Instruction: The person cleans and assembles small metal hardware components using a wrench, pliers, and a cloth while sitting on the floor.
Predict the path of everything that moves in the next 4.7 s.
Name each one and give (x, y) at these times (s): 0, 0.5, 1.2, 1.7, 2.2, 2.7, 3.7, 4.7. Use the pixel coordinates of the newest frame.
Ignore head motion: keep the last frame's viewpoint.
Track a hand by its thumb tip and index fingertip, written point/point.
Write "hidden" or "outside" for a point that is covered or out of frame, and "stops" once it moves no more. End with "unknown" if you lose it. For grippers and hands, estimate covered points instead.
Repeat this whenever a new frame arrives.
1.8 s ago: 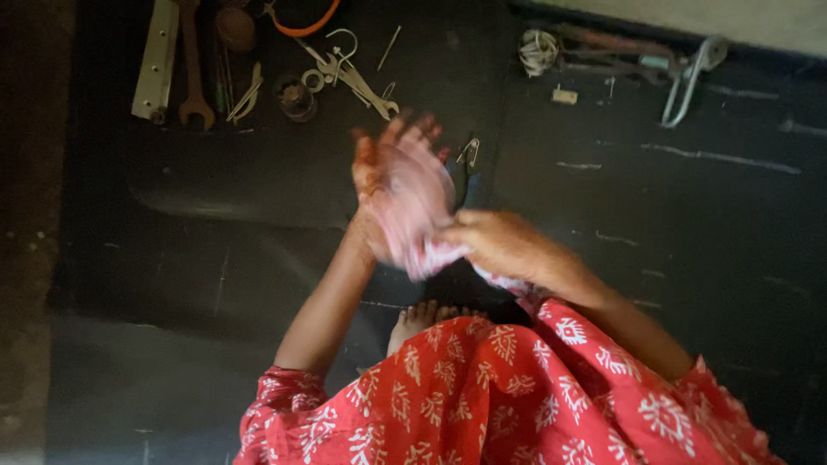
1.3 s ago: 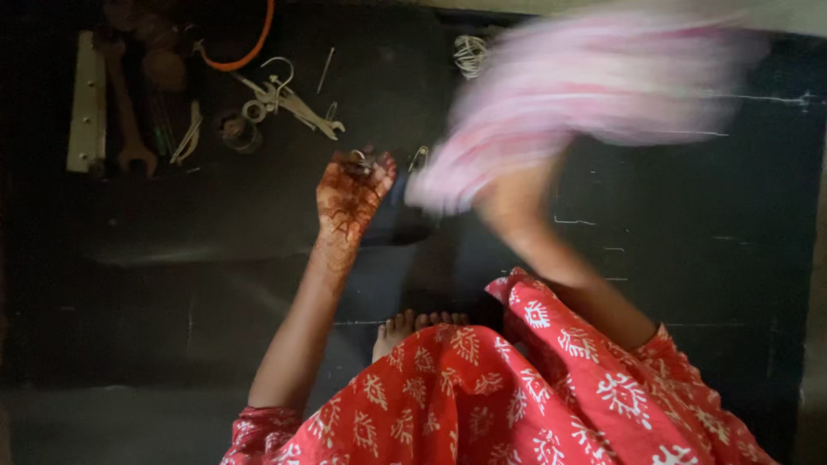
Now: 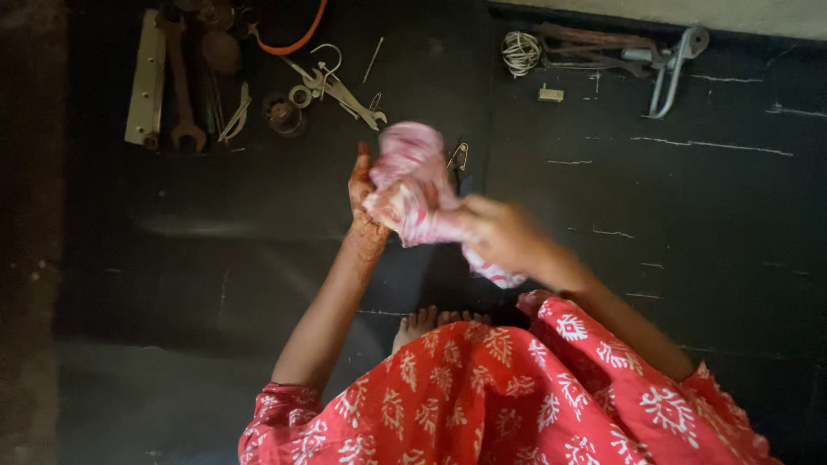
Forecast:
pink patterned cloth: (424, 200) (435, 197) (569, 216) (569, 216) (518, 205) (581, 123) (519, 150) (517, 149)
small round metal fitting: hidden hidden (481, 186) (569, 157) (578, 79) stops
left hand: (357, 146)/(400, 134) (375, 151)/(405, 140) (436, 186)/(452, 166) (457, 200)/(476, 193) (428, 179)/(439, 166) (387, 141)/(389, 128) (364, 104)/(361, 90) (345, 121)/(321, 97)
right hand: (468, 233)/(450, 210) (469, 242)/(442, 223) (472, 198)/(473, 159) (570, 140)/(563, 142) (516, 241)/(528, 172) (590, 144)/(613, 118) (565, 141)/(548, 136) (548, 149)/(539, 146)

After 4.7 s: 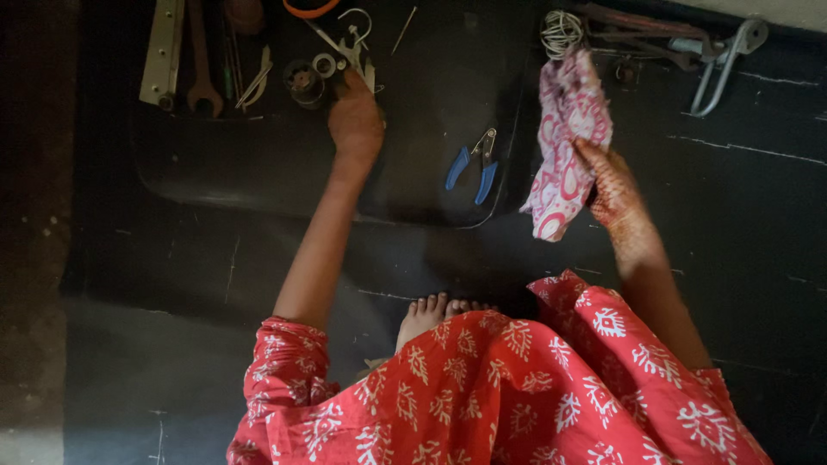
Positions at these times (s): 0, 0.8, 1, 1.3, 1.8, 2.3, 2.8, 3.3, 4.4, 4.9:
pink patterned cloth: (569, 142) (675, 100) (625, 82) (719, 73) (611, 140) (491, 188) (504, 151) (609, 137) (631, 115) (539, 110)
flat metal blade: (367, 78) (385, 92) (422, 92) (457, 117) (437, 125) hidden hidden hidden (444, 139) (457, 150)
left hand: (371, 100)/(349, 72) (383, 107)/(385, 99) (417, 126)/(420, 111) (432, 134)/(432, 129) (423, 138)/(425, 136) (440, 153)/(451, 154) (436, 152)/(449, 146) (455, 160)/(463, 136) (439, 164)/(437, 154) (440, 154)/(441, 158)
right hand: (583, 145)/(571, 140) (682, 111)/(719, 80) (524, 170)/(521, 134) (660, 111)/(680, 55) (615, 169)/(587, 139) (519, 231)/(509, 197) (525, 233)/(506, 196) (647, 167)/(678, 107) (646, 158)/(622, 122) (586, 146)/(585, 140)

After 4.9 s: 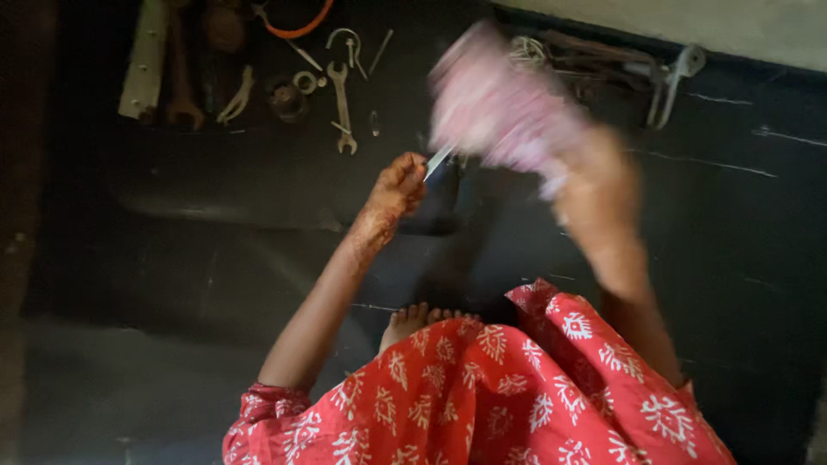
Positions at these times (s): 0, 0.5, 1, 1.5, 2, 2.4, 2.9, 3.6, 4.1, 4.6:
pink patterned cloth: (504, 114) (447, 152) (462, 174) (719, 194) (691, 119) (725, 91) (667, 81) (778, 141) (549, 128) (559, 135)
flat metal blade: (438, 160) (441, 159) (445, 157) (440, 150) (428, 145) (441, 161) (436, 156) (426, 144) (411, 163) hidden
left hand: (422, 165)/(423, 169) (430, 179)/(435, 185) (419, 169)/(427, 184) (421, 174)/(425, 185) (426, 180)/(430, 169) (429, 187)/(427, 187) (425, 182)/(420, 182) (412, 180)/(407, 181) (406, 198)/(403, 201) (400, 190)/(398, 192)
right hand: (558, 156)/(557, 151) (546, 174)/(545, 158) (540, 193)/(520, 185) (575, 180)/(568, 149) (621, 156)/(672, 129) (690, 120)/(756, 82) (656, 127)/(670, 84) (681, 136)/(735, 91) (579, 160)/(587, 110) (580, 172)/(574, 140)

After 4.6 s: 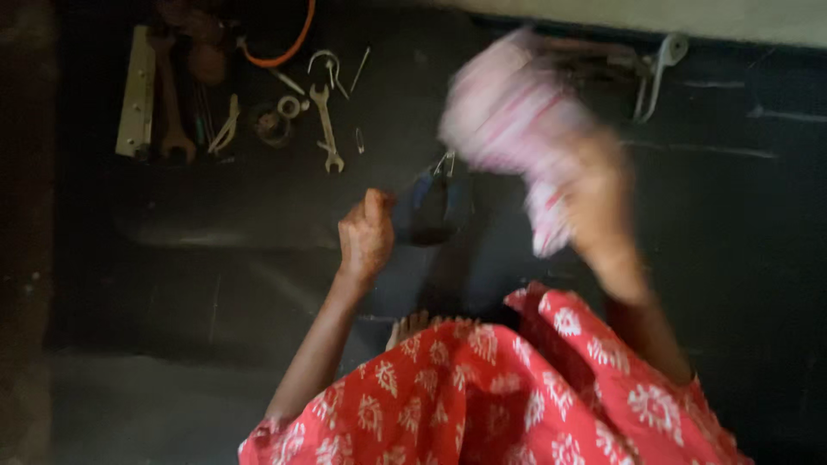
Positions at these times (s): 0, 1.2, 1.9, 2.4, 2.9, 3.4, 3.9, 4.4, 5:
pink patterned cloth: (523, 127) (538, 132) (523, 247) (523, 247) (520, 199) (503, 159) (565, 154) (441, 253) (424, 218)
flat metal blade: hidden (416, 175) (475, 190) hidden hidden hidden hidden hidden hidden
small silver screw: (326, 147) (326, 147) (326, 147) (326, 147) (326, 147) (326, 147) (311, 122) (381, 139) (385, 142)
left hand: (384, 195)/(382, 197) (400, 209)/(402, 220) (450, 233)/(447, 228) (443, 227)/(440, 216) (373, 170)/(362, 160) (313, 149)/(312, 131) (317, 130)/(313, 125) (378, 151)/(381, 146) (381, 156)/(387, 150)
right hand: (554, 160)/(544, 130) (565, 171)/(556, 136) (474, 196)/(471, 188) (521, 213)/(552, 166) (545, 211)/(572, 173) (510, 210)/(536, 159) (602, 158)/(637, 119) (482, 250)/(451, 217) (464, 244)/(439, 217)

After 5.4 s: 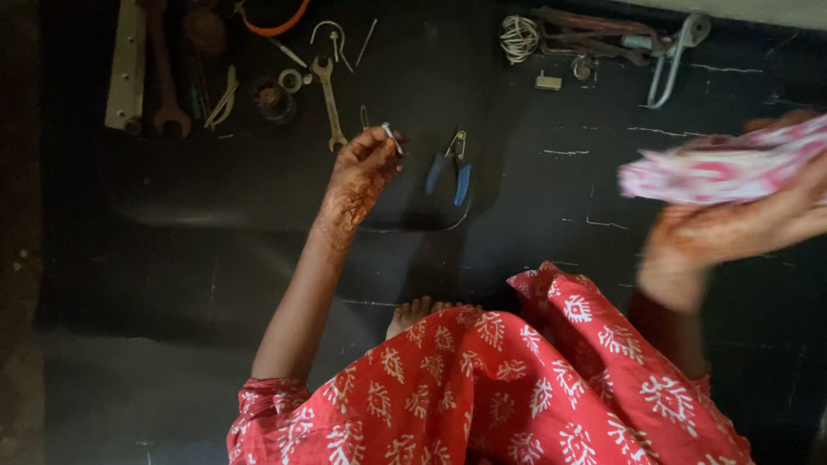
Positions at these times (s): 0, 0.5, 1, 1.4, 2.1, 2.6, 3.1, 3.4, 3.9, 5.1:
pink patterned cloth: (724, 168) (672, 116) (501, 163) (459, 186) (465, 200) (483, 168) (677, 136) (622, 116) (512, 155) (534, 201)
small silver screw: (392, 138) (404, 145) (390, 159) hidden hidden (440, 165) (443, 164) (438, 163) (431, 160) hidden
left hand: (390, 142)/(392, 139) (400, 148)/(402, 144) (396, 163)/(397, 156) (432, 161)/(437, 152) (430, 177)/(434, 160) (429, 162)/(431, 154) (431, 170)/(425, 151) (428, 167)/(422, 146) (419, 164)/(412, 143) (458, 202)/(455, 188)
right hand: (772, 151)/(813, 130) (653, 157)/(682, 104) (541, 195)/(527, 152) (502, 229)/(483, 186) (518, 239)/(491, 214) (573, 215)/(552, 178) (578, 188)/(581, 148) (665, 150)/(684, 100) (552, 182)/(546, 144) (529, 165)/(530, 154)

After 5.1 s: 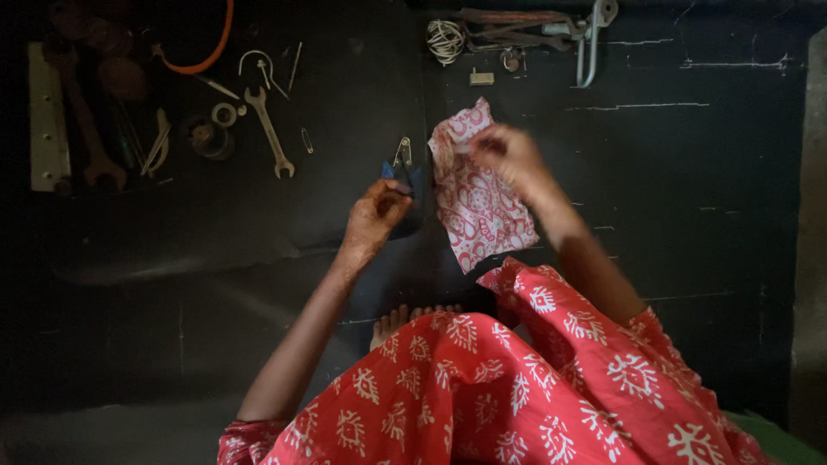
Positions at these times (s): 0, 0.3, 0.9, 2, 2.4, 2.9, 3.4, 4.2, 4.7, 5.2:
pink patterned cloth: (481, 191) (481, 191) (468, 168) (615, 123) (460, 158) (426, 130) (672, 117) (620, 93) (440, 141) (386, 137)
silver open-ended wrench: (269, 132) (269, 132) (269, 132) (338, 115) (380, 144) (394, 133) (396, 139) (359, 129) (374, 129) (407, 208)
left hand: (409, 202)/(403, 189) (400, 197)/(398, 190) (291, 156)/(270, 148) (331, 160)/(341, 161) (367, 177)/(376, 176) (373, 174)/(382, 173) (371, 179)/(383, 182) (353, 172)/(369, 175) (363, 181)/(380, 186) (390, 208)/(397, 201)
right hand: (471, 153)/(471, 142) (560, 69)/(585, 45) (458, 202)/(488, 152) (502, 163)/(544, 94) (480, 178)/(485, 104) (472, 194)/(464, 159) (697, 97)/(792, 77) (599, 100)/(702, 54) (455, 175)/(467, 110) (431, 181)/(415, 151)

